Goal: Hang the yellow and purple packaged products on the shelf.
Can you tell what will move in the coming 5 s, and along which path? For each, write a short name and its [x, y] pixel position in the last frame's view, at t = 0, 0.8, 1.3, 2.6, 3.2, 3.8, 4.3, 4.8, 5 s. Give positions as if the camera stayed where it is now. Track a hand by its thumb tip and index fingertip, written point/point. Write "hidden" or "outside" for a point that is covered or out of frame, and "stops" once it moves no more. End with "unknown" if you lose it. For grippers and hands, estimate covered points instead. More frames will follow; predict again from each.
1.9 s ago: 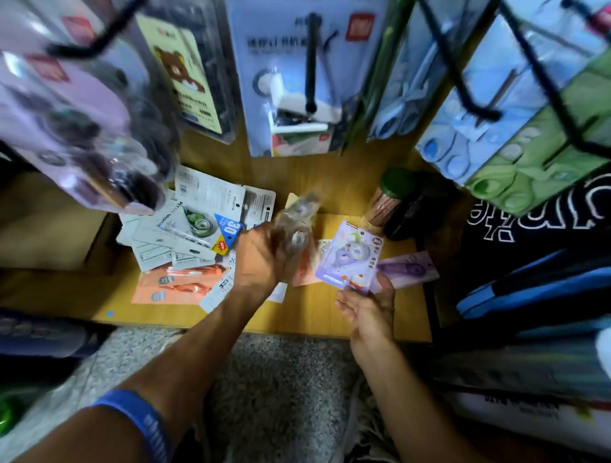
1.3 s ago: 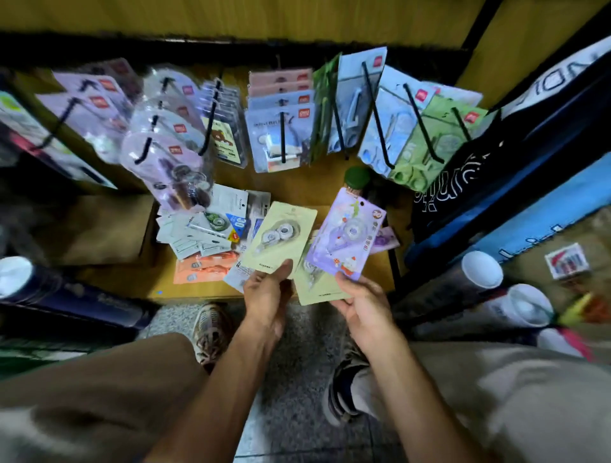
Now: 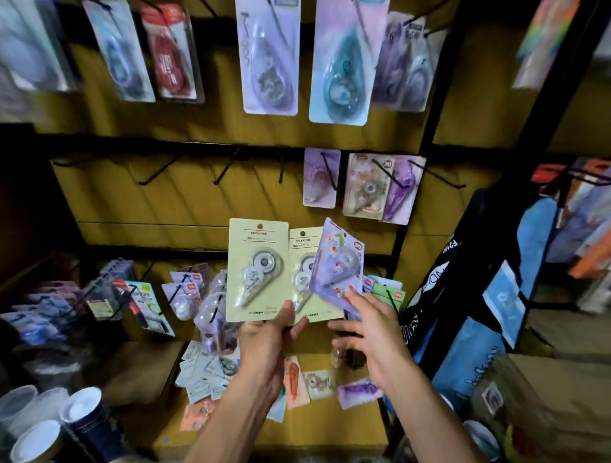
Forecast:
purple cartoon correction tape pack: [337, 265] [406, 234] [407, 231] [368, 188] stops
pale yellow correction tape pack: [258, 270] [284, 245] [289, 238] [289, 249] [262, 263] [229, 252] [228, 232] [239, 231] [259, 236]
pale yellow correction tape pack: [309, 275] [370, 230] [370, 220] [316, 243] [283, 234] [219, 193] [253, 167] [243, 151] [243, 151]
left hand: [293, 303]/[289, 314] [317, 278]/[317, 278] [319, 268]/[317, 269] [281, 283]/[281, 275] [253, 282]/[232, 264] [230, 274]/[223, 264] [227, 253]/[222, 244] [238, 255]/[232, 243] [252, 267]/[250, 248]
right hand: [351, 293]/[349, 291] [422, 261]/[412, 270] [422, 259]/[413, 267] [313, 272]/[321, 263] [312, 272]/[312, 258] [306, 243]/[303, 237] [292, 200]/[290, 203] [272, 214]/[273, 225] [270, 233]/[266, 232]

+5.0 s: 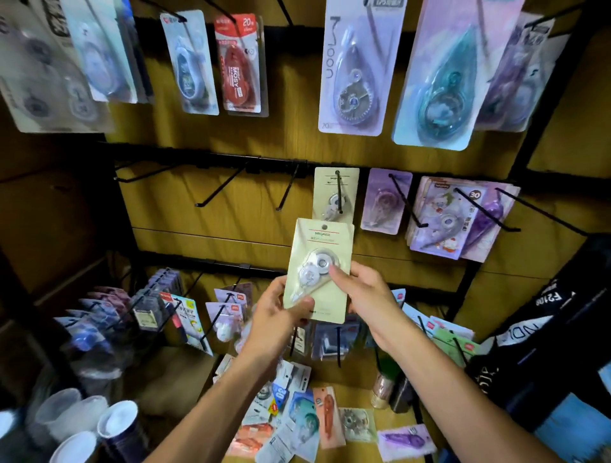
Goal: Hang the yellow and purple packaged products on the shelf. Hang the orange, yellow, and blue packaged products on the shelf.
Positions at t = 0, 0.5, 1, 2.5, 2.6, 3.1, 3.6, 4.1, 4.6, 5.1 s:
pale yellow correction tape pack: [319, 270] [349, 264] [339, 216] hidden hidden hidden hidden hidden hidden hidden
orange correction tape pack: [328, 416] [328, 416] [328, 416] [328, 416] [328, 416] [328, 416] [328, 416] [326, 445] outside outside
teal correction tape pack: [305, 425] [305, 425] [305, 425] [305, 425] [306, 425] [321, 452] [308, 461] outside outside [328, 441]
white pack with amber correction tape: [278, 446] [278, 446] [278, 446] [278, 446] [284, 441] [287, 441] [290, 451] [281, 452] [283, 458] [295, 443]
left hand: [308, 306]/[307, 282] [296, 315]/[269, 266] [287, 311]/[261, 268] outside/[282, 435] outside/[278, 436] outside/[273, 455] outside outside outside outside
right hand: [332, 268]/[327, 266] [355, 259]/[352, 254] [346, 208]/[349, 225] outside/[310, 432] outside/[302, 431] outside outside outside/[332, 461] outside outside/[348, 461]

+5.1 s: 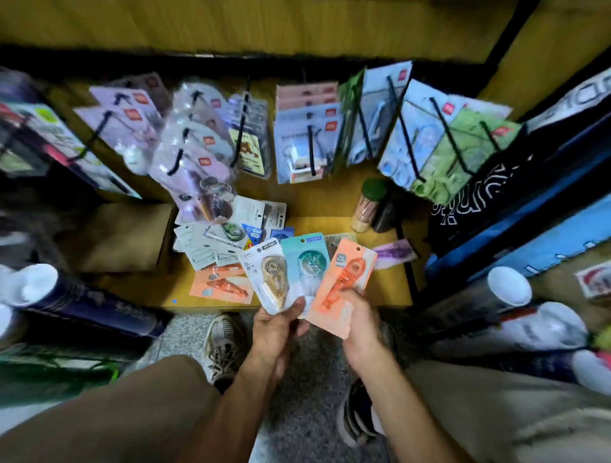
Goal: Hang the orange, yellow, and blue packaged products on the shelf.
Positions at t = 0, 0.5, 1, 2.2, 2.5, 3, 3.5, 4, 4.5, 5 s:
orange correction tape pack: [342, 286] [373, 251] hidden outside outside outside outside outside stops
teal correction tape pack: [307, 267] [272, 219] outside outside outside outside outside outside outside outside
white pack with amber correction tape: [267, 276] [177, 259] hidden outside outside outside outside outside [173, 8] outside
left hand: [306, 302]/[300, 290] [279, 303]/[270, 281] outside outside outside/[13, 68] [5, 64]/[22, 63] [42, 54]/[37, 44] [53, 39]/[38, 14] outside/[213, 16] outside
right hand: [333, 293]/[331, 282] [346, 284]/[365, 223] unknown

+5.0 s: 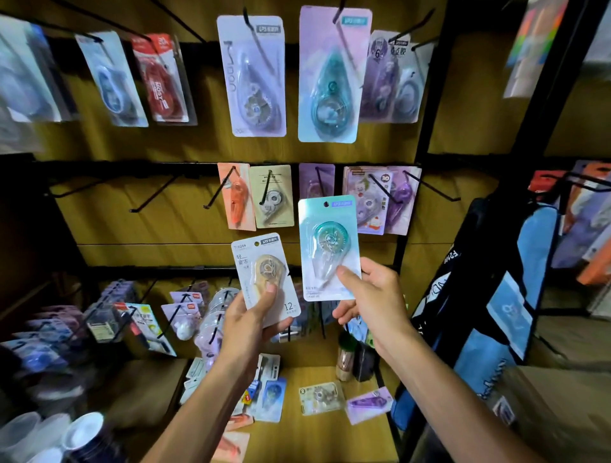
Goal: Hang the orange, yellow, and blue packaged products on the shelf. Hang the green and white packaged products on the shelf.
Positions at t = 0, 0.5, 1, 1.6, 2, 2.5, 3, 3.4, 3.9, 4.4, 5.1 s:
teal correction tape pack: [329, 247] [326, 229] [318, 196] stops
white pack with amber correction tape: [265, 279] [266, 272] [250, 257] [273, 262] [213, 260] [151, 247] [178, 209] [196, 193] stops
white and blue '30' correction tape pack: [233, 386] [233, 386] [233, 386] [233, 386] [233, 386] [233, 386] [233, 386] [233, 386] [233, 386] [233, 386] [246, 383]
left hand: [273, 285]/[271, 279] [271, 279]/[272, 271] [248, 266]/[248, 257] [272, 271]/[276, 265] [184, 291]/[172, 277] [145, 315]/[107, 284] [151, 283]/[109, 250] [141, 278]/[103, 245] [195, 401]/[175, 370] [232, 421]/[229, 384] [234, 393]/[242, 378]
right hand: [340, 268]/[334, 272] [333, 243]/[332, 244] [318, 212]/[326, 214] [289, 273]/[285, 276] [244, 273]/[247, 283] [175, 259]/[176, 273] [192, 222]/[190, 225] [215, 214]/[221, 211] [278, 380]/[293, 359] [282, 445]/[298, 425] [285, 448]/[291, 432]

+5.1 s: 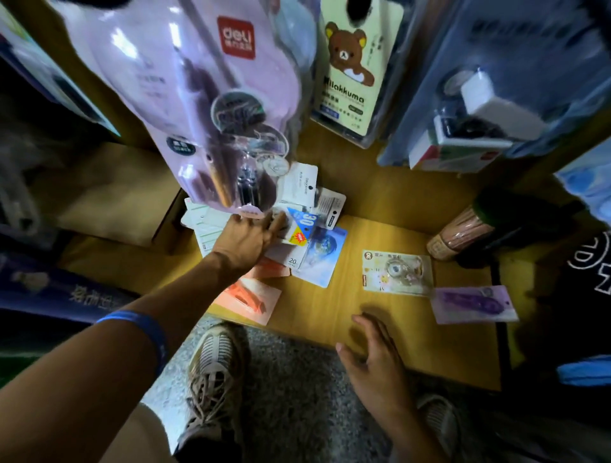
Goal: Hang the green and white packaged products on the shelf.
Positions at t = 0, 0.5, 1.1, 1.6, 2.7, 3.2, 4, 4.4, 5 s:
green correction tape pack: hidden [324, 312] outside outside hidden hidden hidden hidden hidden
white and blue '30' correction tape pack: [284, 224] [272, 234] [309, 293] [551, 424] hidden hidden hidden hidden hidden
lavender Deli correction tape pack: hidden [319, 241] [391, 319] outside hidden hidden hidden hidden hidden
left hand: [263, 235]/[280, 215] [304, 270]/[302, 249] [411, 405]/[387, 366] outside unknown
right hand: [338, 344]/[350, 319] [357, 334]/[379, 313] outside/[520, 456] unknown

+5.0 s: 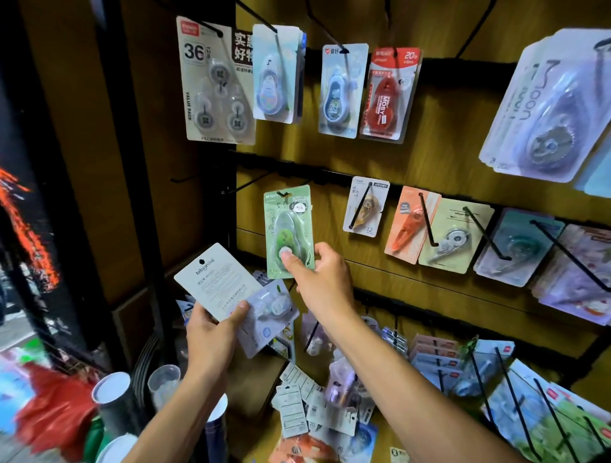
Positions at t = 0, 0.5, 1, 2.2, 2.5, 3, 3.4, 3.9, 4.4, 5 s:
green correction tape pack: [289, 232] [322, 200] [317, 197] stops
white and blue '30' correction tape pack: [218, 282] [232, 263] [249, 291] [328, 339] [336, 352] [332, 345] [320, 289] [234, 229] [248, 226] [285, 192]
lavender Deli correction tape pack: [265, 316] [279, 296] [291, 336] [377, 300] [349, 314] [322, 301] [235, 288] [198, 297] [199, 290] [232, 251]
left hand: [246, 302]/[235, 290] [255, 285]/[247, 274] [275, 313]/[265, 297] [328, 333]/[301, 300] [326, 316]/[331, 311] [319, 316]/[314, 306] [231, 295]/[228, 288] [193, 300]/[192, 294] [192, 294]/[193, 286] [223, 259]/[224, 253]
right hand: [286, 246]/[299, 259] [316, 208]/[325, 221] [304, 327]/[297, 312] [383, 319]/[366, 309] [357, 324]/[349, 317] [345, 351]/[340, 319] [333, 314]/[332, 307] [258, 251]/[259, 251] [270, 244]/[276, 235] [278, 213]/[287, 210]

